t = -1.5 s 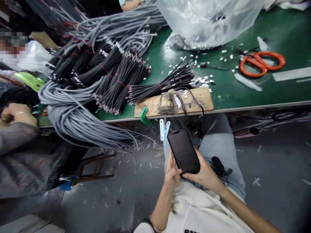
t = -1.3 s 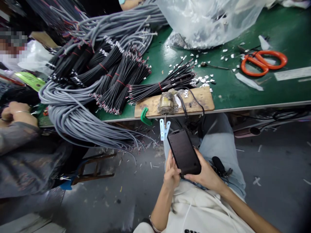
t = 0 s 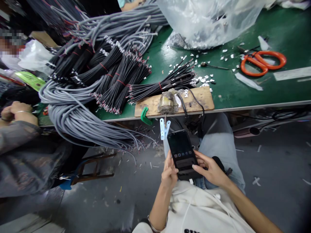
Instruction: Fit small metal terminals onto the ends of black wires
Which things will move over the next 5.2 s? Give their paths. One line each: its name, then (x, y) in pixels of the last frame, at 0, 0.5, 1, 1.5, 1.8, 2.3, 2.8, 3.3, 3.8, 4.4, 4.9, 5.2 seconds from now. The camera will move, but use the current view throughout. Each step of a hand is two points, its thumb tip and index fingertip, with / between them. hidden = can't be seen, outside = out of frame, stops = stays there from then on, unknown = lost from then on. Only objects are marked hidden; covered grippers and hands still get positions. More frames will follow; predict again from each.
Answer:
right hand: (193, 164)/(190, 150) (192, 166)/(189, 150) (193, 165)/(190, 151) (194, 159)/(192, 147) (190, 162)/(184, 153) (194, 154)/(186, 147) (193, 156)/(186, 148) (195, 152)/(188, 143) (197, 154)/(194, 143) (195, 158)/(193, 146) (195, 158)/(194, 144) (193, 163)/(191, 148)

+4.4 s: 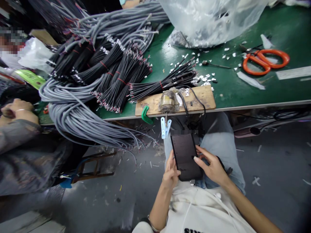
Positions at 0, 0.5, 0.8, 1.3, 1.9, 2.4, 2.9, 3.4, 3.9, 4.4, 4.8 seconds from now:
right hand: (195, 157)/(193, 146) (195, 157)/(194, 144) (193, 163)/(191, 147) (195, 167)/(191, 148) (192, 154)/(187, 143) (191, 152)/(190, 139) (194, 153)/(194, 139) (194, 152)/(194, 138) (196, 147)/(198, 132) (192, 158)/(192, 142) (193, 159)/(188, 149)

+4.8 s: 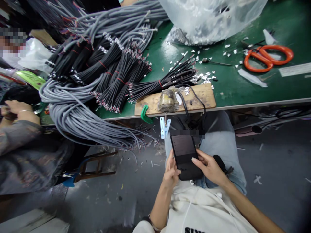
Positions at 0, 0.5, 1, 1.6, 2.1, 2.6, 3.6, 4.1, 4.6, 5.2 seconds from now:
right hand: (193, 158)/(189, 148) (196, 154)/(197, 140) (193, 154)/(189, 142) (192, 153)/(187, 141) (194, 151)/(194, 136) (195, 151)/(195, 136) (194, 153)/(187, 147) (210, 148)/(210, 135) (204, 153)/(201, 146) (202, 160)/(197, 153)

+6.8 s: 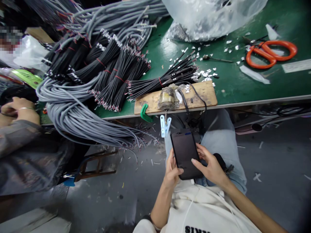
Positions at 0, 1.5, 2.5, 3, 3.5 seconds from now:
right hand: (193, 158)/(193, 144) (193, 161)/(193, 143) (196, 160)/(195, 143) (196, 161)/(194, 144) (193, 169)/(197, 147)

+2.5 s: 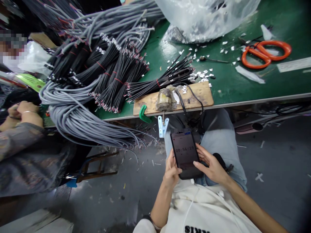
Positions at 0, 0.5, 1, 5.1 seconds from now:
right hand: (195, 160)/(194, 143) (195, 160)/(193, 144) (192, 168)/(196, 146) (174, 77)/(174, 77)

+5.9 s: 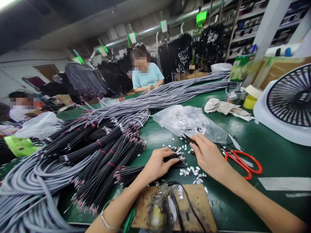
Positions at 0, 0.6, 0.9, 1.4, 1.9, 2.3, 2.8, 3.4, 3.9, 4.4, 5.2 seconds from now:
small black snips: (190, 140) (195, 153) (196, 154) (200, 152) (196, 157) (197, 158) (196, 161) (189, 163) (193, 159) (191, 158) (193, 168)
small bunch of black wires: (169, 157) (169, 157) (167, 158) (166, 158) (169, 164) (167, 165) (167, 164) (164, 164) (164, 163) (167, 166) (164, 156)
left hand: (180, 159)/(178, 160) (177, 156)/(177, 157) (176, 156)/(177, 159) (174, 154)/(172, 161) (178, 161)/(178, 171) (179, 163)/(172, 169) (179, 164)/(167, 168) (175, 159)/(164, 167) (177, 160)/(175, 167) (180, 165)/(173, 169) (173, 156)/(173, 165)
right hand: (193, 144)/(189, 146) (182, 155)/(179, 155) (182, 155)/(180, 156) (186, 152)/(183, 153) (181, 157)/(178, 161) (181, 158)/(178, 161) (180, 161)/(176, 162) (182, 162)/(175, 157) (183, 159)/(178, 155) (180, 156)/(184, 165) (190, 164)/(180, 165)

